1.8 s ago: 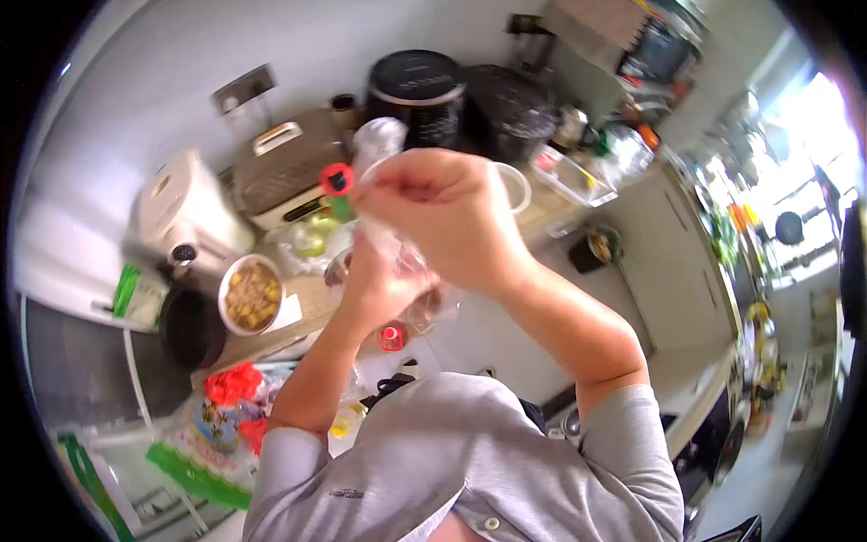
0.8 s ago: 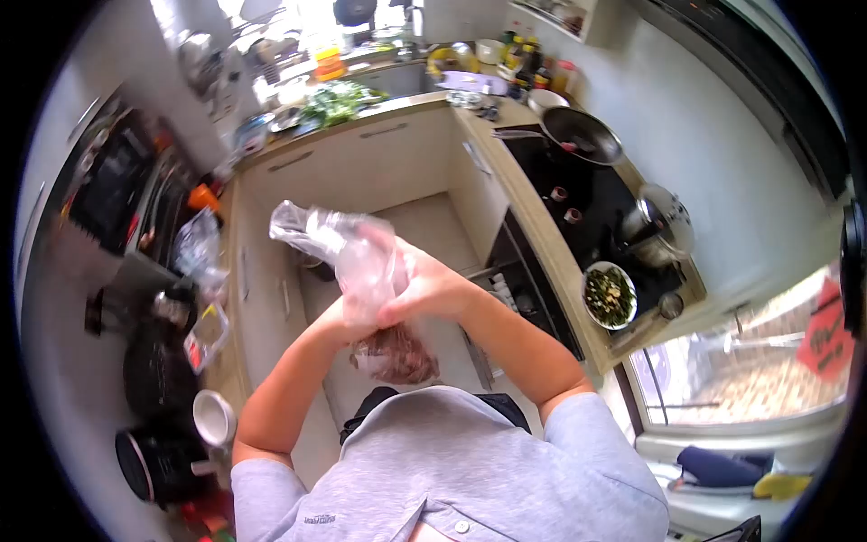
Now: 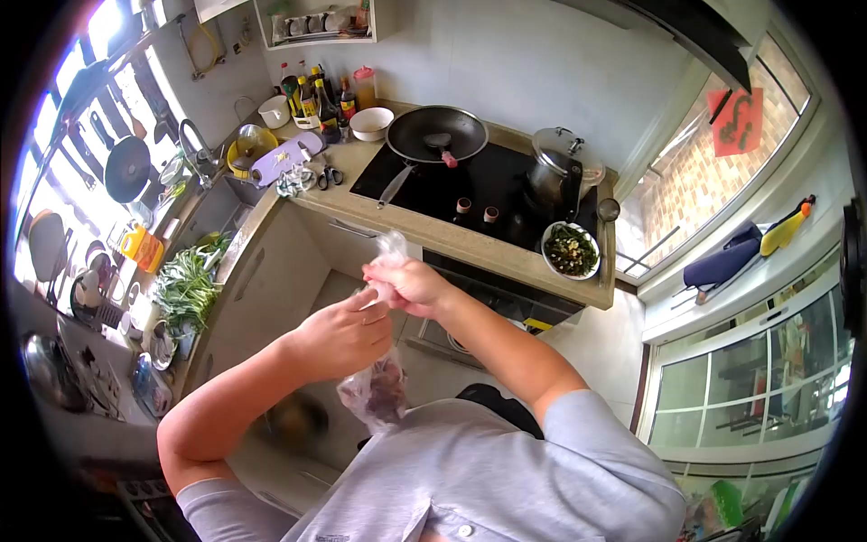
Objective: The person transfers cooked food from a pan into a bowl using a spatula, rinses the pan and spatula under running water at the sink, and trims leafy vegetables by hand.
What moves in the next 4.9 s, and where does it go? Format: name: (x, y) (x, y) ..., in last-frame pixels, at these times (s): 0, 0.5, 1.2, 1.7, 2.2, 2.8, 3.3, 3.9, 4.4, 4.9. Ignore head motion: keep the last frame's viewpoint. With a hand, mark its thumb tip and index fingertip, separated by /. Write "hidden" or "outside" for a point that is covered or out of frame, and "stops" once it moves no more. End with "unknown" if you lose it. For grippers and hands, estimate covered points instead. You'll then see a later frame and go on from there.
clear plastic bag of food: (377, 366) (363, 298) (357, 265) (373, 235) (415, 239) (408, 117) (479, 23) (686, 9) outside hidden
left hand: (376, 345)/(380, 334) (357, 316)/(355, 326) (355, 272)/(366, 271) (374, 257)/(375, 253) (418, 225)/(429, 197) (374, 91)/(387, 86) outside outside outside outside
right hand: (368, 269)/(366, 271) (357, 302)/(358, 303) (368, 276)/(372, 272) (366, 272)/(373, 235) (414, 241)/(423, 212) outside (755, 47)/(771, 35) (694, 26)/(712, 18) (683, 18)/(707, 9) unknown

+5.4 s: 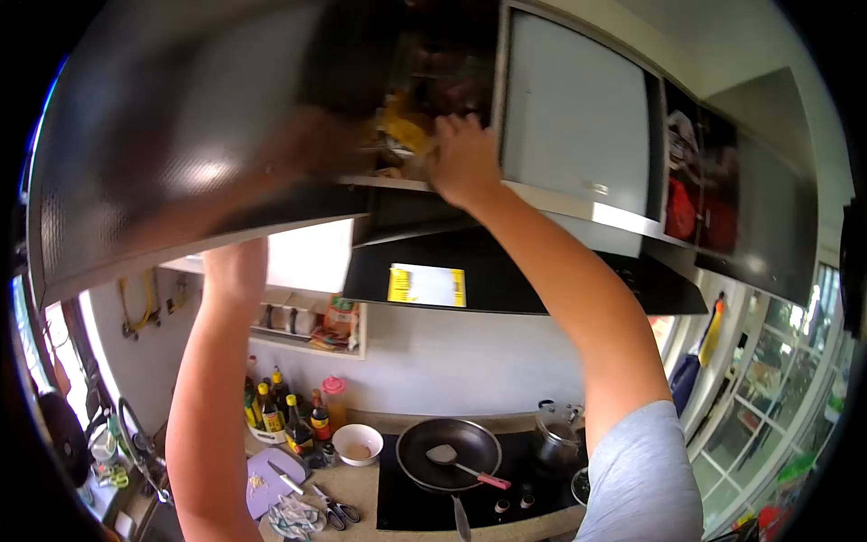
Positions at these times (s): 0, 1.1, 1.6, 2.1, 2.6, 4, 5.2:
dark wok with steel handle: (448, 454) (448, 454) (448, 454) (448, 454) (441, 466) (189, 532) (190, 540)
spatula with pink handle: (465, 467) (465, 467) (465, 467) (465, 467) (471, 469) (206, 520) (184, 520)

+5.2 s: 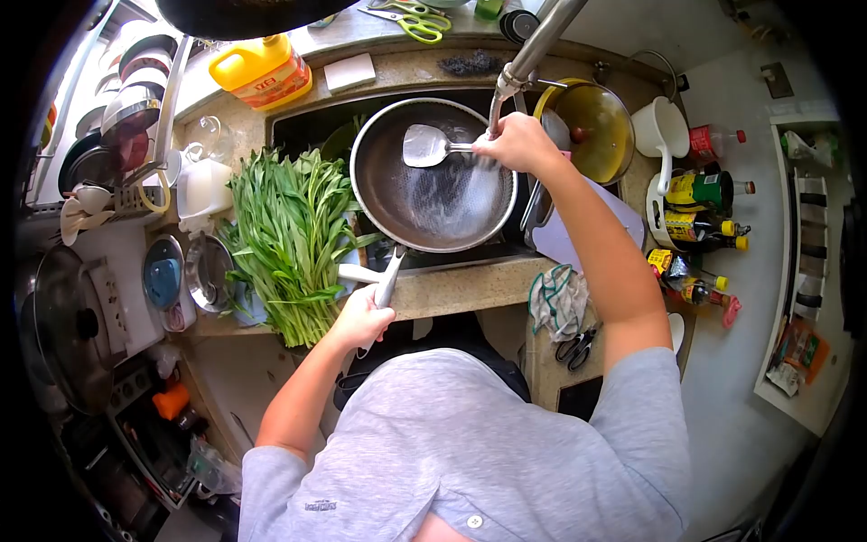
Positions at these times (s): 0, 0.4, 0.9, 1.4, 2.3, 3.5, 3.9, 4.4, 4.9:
spatula with pink handle: (461, 148) (473, 152) (468, 160) (502, 182) (495, 218) (499, 215) (525, 209) (544, 223) (518, 256)
left hand: (393, 313)/(395, 303) (393, 321)/(393, 312) (390, 332)/(383, 325) (395, 328)/(390, 321) (383, 313)/(382, 302) (382, 310)/(376, 298) (349, 299)/(341, 286) (348, 291)/(337, 279) (352, 321)/(349, 313)
right hand: (472, 147)/(491, 149) (533, 155)/(538, 143) (535, 161)/(536, 158) (560, 201)/(560, 199) (531, 240)/(537, 239) (515, 251)/(514, 249) (544, 270)/(544, 250) (557, 271)/(558, 259) (547, 280)/(547, 282)

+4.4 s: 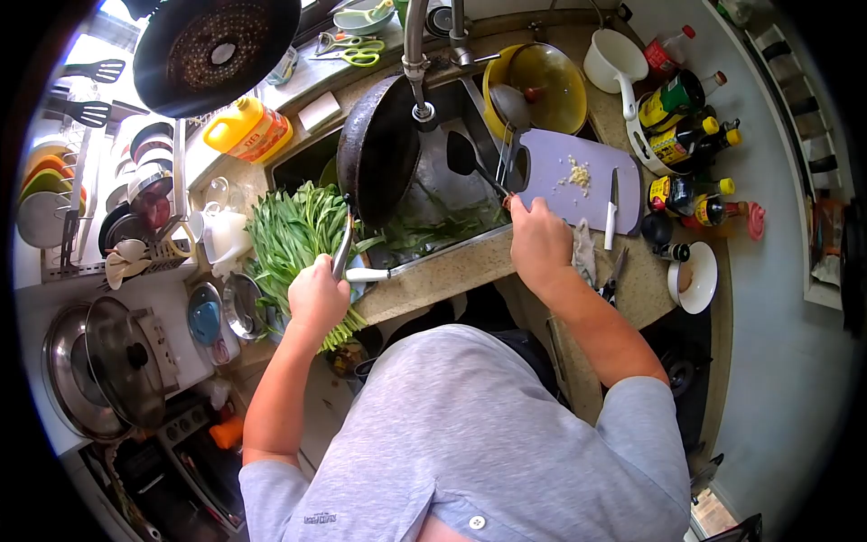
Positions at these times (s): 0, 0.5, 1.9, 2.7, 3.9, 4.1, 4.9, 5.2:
dark wok with steel handle: (379, 156) (378, 176) (354, 142) (321, 154) (690, 429) (694, 428) (704, 400) (708, 401)
spatula with pink handle: (482, 171) (460, 208) (514, 108) (558, 76) (665, 425) stops
metal faucet lever: (485, 58) (485, 58) (485, 58) (478, 60) hidden hidden hidden (465, 29)
left hand: (339, 280)/(329, 273) (351, 309)/(348, 303) (352, 297)/(344, 288) (313, 326)/(307, 322) (585, 463)/(583, 455) (610, 463)/(608, 452) (492, 54)/(497, 64) (486, 33)/(496, 35)
right hand: (522, 217)/(521, 205) (506, 224)/(511, 228) (567, 121)/(565, 114) (656, 132)/(653, 121) (577, 515)/(606, 514) (576, 514)/(594, 515) (621, 443)/(612, 441) (621, 441)/(608, 447)

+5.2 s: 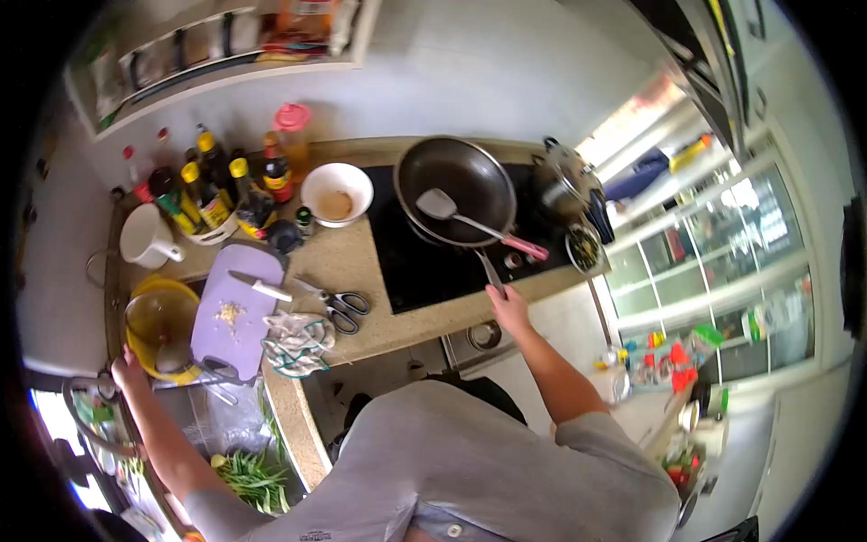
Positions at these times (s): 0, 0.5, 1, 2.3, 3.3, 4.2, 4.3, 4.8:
spatula with pink handle: (478, 225) (478, 225) (478, 225) (495, 205) hidden hidden hidden hidden
metal faucet lever: (114, 369) (129, 379) stops
round stove knob: (532, 256) (534, 256) hidden (551, 253) hidden hidden hidden hidden
leafy green stalk: hidden hidden hidden hidden hidden hidden (324, 541) outside
left hand: (118, 351)/(120, 339) (148, 348)/(153, 344) (332, 387)/(337, 382) (492, 285)/(495, 299) outside (340, 525)/(345, 534) (341, 520)/(346, 528) outside
right hand: (488, 287)/(495, 298) (513, 263)/(520, 255) (541, 237)/(532, 256) (544, 226)/(545, 212) (352, 526)/(339, 524) (254, 467)/(241, 459) (262, 462)/(247, 455) (279, 516)/(269, 515)

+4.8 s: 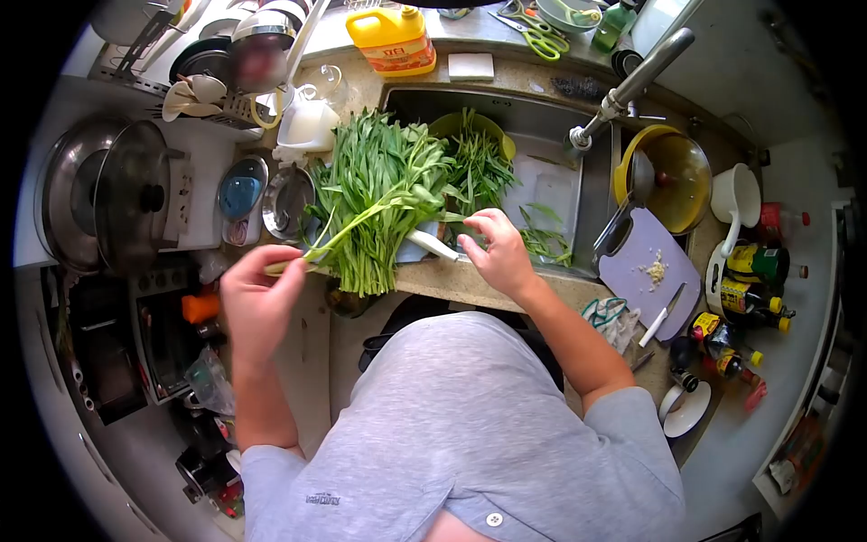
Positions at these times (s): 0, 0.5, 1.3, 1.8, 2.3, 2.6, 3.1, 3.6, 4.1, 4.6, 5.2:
leafy green stalk: (373, 217) (365, 212) (427, 236) (447, 232) (464, 231) (468, 241) (474, 246) (500, 234) (474, 167) hidden hidden
leafy green stalk: hidden hidden hidden hidden hidden hidden hidden hidden hidden (360, 250) (309, 245)
left hand: (299, 260)/(299, 255) (309, 172)/(318, 165) (407, 192)/(414, 179) (415, 190)/(414, 195) (430, 186)/(433, 189) (423, 183)/(419, 194) (465, 211)/(452, 220) (376, 224)/(386, 225) (372, 275)/(356, 273) (364, 264)/(356, 262) (280, 274)/(291, 269)
right hand: (464, 240)/(469, 224) (407, 221)/(398, 230) (443, 245)/(440, 252) (475, 224)/(472, 231) (474, 234)/(469, 241) (506, 227)/(501, 235) (467, 224)/(461, 235) (511, 183)/(505, 186) (460, 142)/(490, 133) (372, 265)/(372, 259) (367, 215)/(368, 212)

